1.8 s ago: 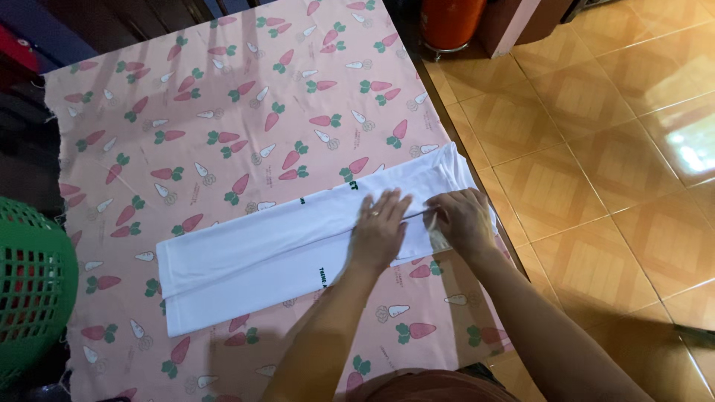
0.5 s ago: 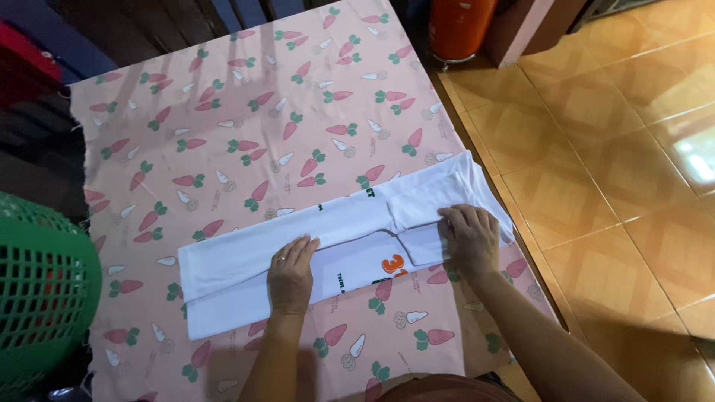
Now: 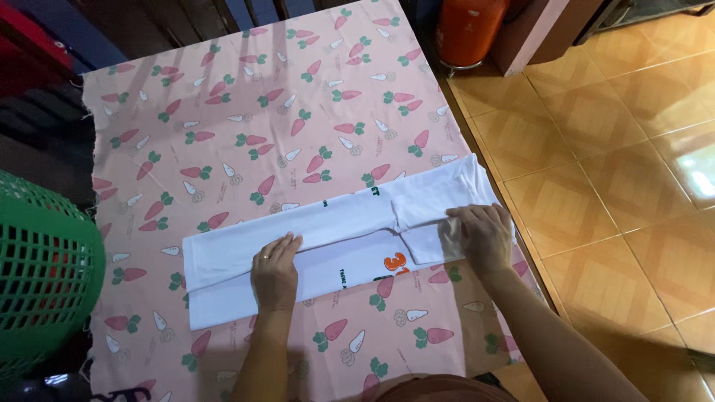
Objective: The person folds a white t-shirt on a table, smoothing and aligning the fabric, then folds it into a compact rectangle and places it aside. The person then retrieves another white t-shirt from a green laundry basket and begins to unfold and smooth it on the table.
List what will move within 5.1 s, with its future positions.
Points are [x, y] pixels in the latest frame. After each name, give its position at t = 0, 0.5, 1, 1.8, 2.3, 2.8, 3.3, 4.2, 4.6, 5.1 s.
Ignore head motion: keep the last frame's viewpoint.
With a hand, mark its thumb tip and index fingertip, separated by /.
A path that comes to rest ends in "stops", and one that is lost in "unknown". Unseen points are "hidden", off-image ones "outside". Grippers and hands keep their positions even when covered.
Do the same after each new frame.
left hand: [287, 252]/[296, 239] [261, 237]/[271, 228] [252, 220]/[258, 202] [301, 247]/[302, 244] [301, 246]/[301, 245] [385, 243]/[398, 225] [441, 242]/[439, 206] [442, 241]/[441, 205] [451, 251]/[452, 214] [456, 254]/[456, 219]
right hand: [452, 222]/[450, 215] [451, 188]/[441, 185] [437, 174]/[430, 157] [436, 209]/[437, 205] [432, 206]/[433, 202] [441, 221]/[434, 201] [470, 238]/[470, 227] [492, 231]/[521, 232] [487, 212]/[496, 210] [461, 204]/[476, 206]

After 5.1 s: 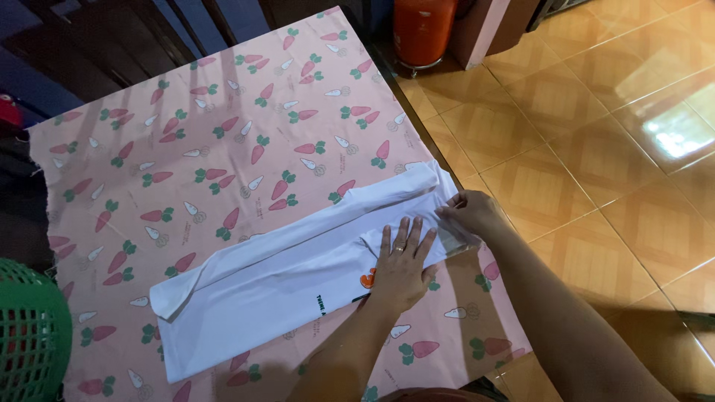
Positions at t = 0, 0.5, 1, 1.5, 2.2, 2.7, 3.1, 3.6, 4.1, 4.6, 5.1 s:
left hand: [437, 266]/[433, 229] [434, 264]/[437, 230] [404, 259]/[410, 242] [295, 298]/[269, 271] [295, 300]/[263, 273] [220, 324]/[199, 304] [215, 285]/[212, 266] [194, 279]/[192, 264] [185, 290]/[186, 282] [194, 320]/[194, 311] [200, 330]/[194, 314]
right hand: [437, 212]/[453, 211] [447, 212]/[457, 204] [429, 226]/[426, 221] [361, 249]/[367, 234] [315, 304]/[313, 271] [313, 313]/[308, 276] [353, 244]/[347, 230] [376, 186]/[368, 172] [383, 183]/[384, 183] [409, 233]/[404, 231] [359, 284]/[352, 250]

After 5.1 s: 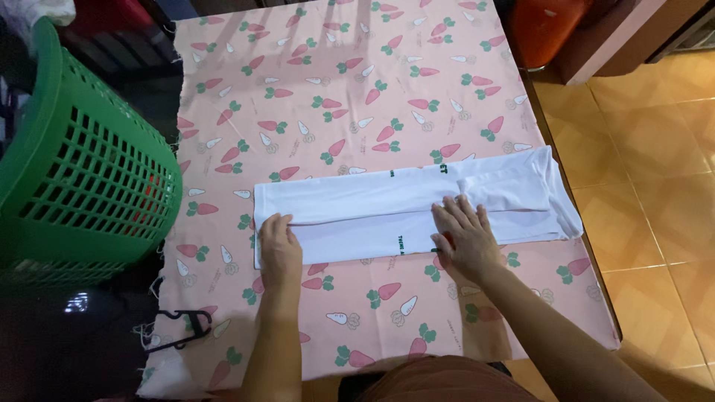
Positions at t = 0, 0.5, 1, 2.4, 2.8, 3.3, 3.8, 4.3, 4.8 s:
white printed t-shirt: [416, 212] [407, 212] [406, 209] [410, 213] [409, 212] [427, 200] [482, 200] [481, 204] [491, 205]
left hand: [290, 231]/[289, 216] [315, 231]/[301, 205] [274, 223]/[264, 213] [260, 213]/[267, 214] [257, 213]/[269, 214] [318, 175]/[327, 161] [421, 173]/[424, 161] [527, 190]/[516, 169] [572, 185]/[556, 154]
right hand: [435, 237]/[437, 205] [433, 237]/[434, 204] [433, 235]/[434, 203] [370, 217]/[383, 183] [356, 204]/[379, 166] [362, 267]/[386, 217] [404, 304]/[403, 264] [505, 296]/[495, 286] [520, 300]/[511, 291]

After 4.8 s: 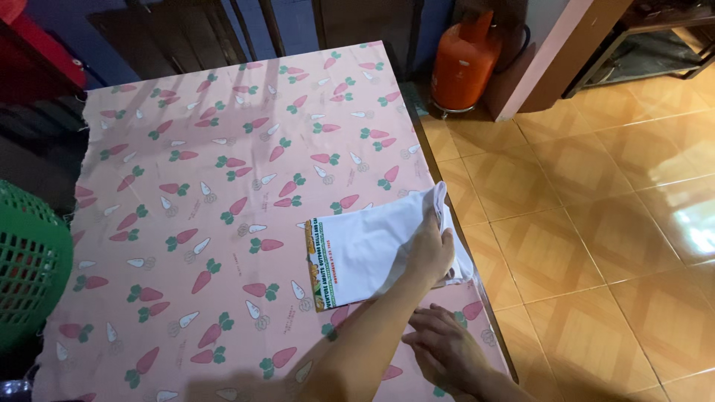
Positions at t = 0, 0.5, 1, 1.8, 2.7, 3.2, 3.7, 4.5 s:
white printed t-shirt: [382, 250] [394, 249] [384, 250] [353, 278] [321, 306] [313, 314] stops
left hand: [452, 225]/[435, 197] [361, 239]/[361, 223] [320, 268]/[308, 276] [280, 292]/[285, 294] [283, 317]/[279, 288] [259, 303]/[238, 274] [246, 285]/[252, 267] [290, 316]/[295, 287]
right hand: [417, 348]/[407, 338] [421, 304]/[406, 293] [400, 295]/[412, 247] [410, 309]/[381, 277] [302, 320]/[307, 281] [317, 313]/[336, 265] stops

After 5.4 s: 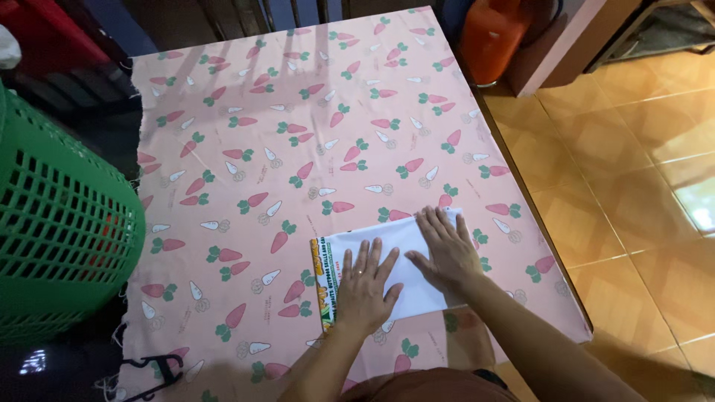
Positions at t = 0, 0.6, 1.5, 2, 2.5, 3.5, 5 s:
white printed t-shirt: [400, 271] [397, 269] [402, 274] [410, 270] [438, 258] [449, 254] [437, 260]
left hand: [401, 284]/[395, 248] [369, 290]/[347, 255] [333, 298]/[313, 265] [358, 297]/[342, 250] [432, 280]/[412, 226] [456, 266]/[462, 241] [451, 286]/[434, 244]
right hand: [407, 254]/[423, 212] [426, 271]/[450, 231] [365, 268]/[385, 223] [389, 338]/[409, 277] [431, 332]/[439, 291] [481, 268]/[492, 237] [441, 257]/[451, 218]

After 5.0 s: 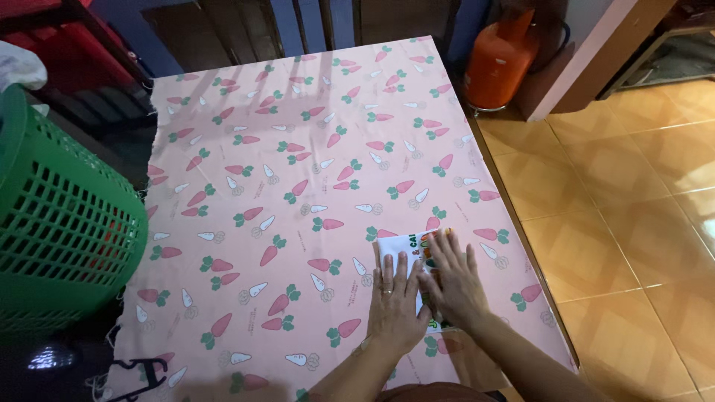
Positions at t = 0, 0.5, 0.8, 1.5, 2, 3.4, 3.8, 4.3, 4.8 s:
white printed t-shirt: [418, 277] [423, 283] [425, 278] [412, 237] [409, 236] [412, 228] [411, 170] [415, 104] [417, 103]
left hand: [431, 304]/[415, 261] [401, 278]/[394, 269] [408, 271]/[394, 268] [438, 283]/[420, 242] [366, 265]/[351, 261] [376, 253]/[380, 247] [384, 197]/[374, 176] [387, 122]/[382, 101] [386, 130]/[371, 103]
right hand: [422, 274]/[434, 236] [423, 280]/[440, 241] [437, 272]/[452, 239] [489, 240]/[495, 222] [457, 240]/[461, 230] [456, 236]/[440, 226] [448, 181]/[441, 170] [449, 115]/[453, 107] [460, 115]/[468, 102]

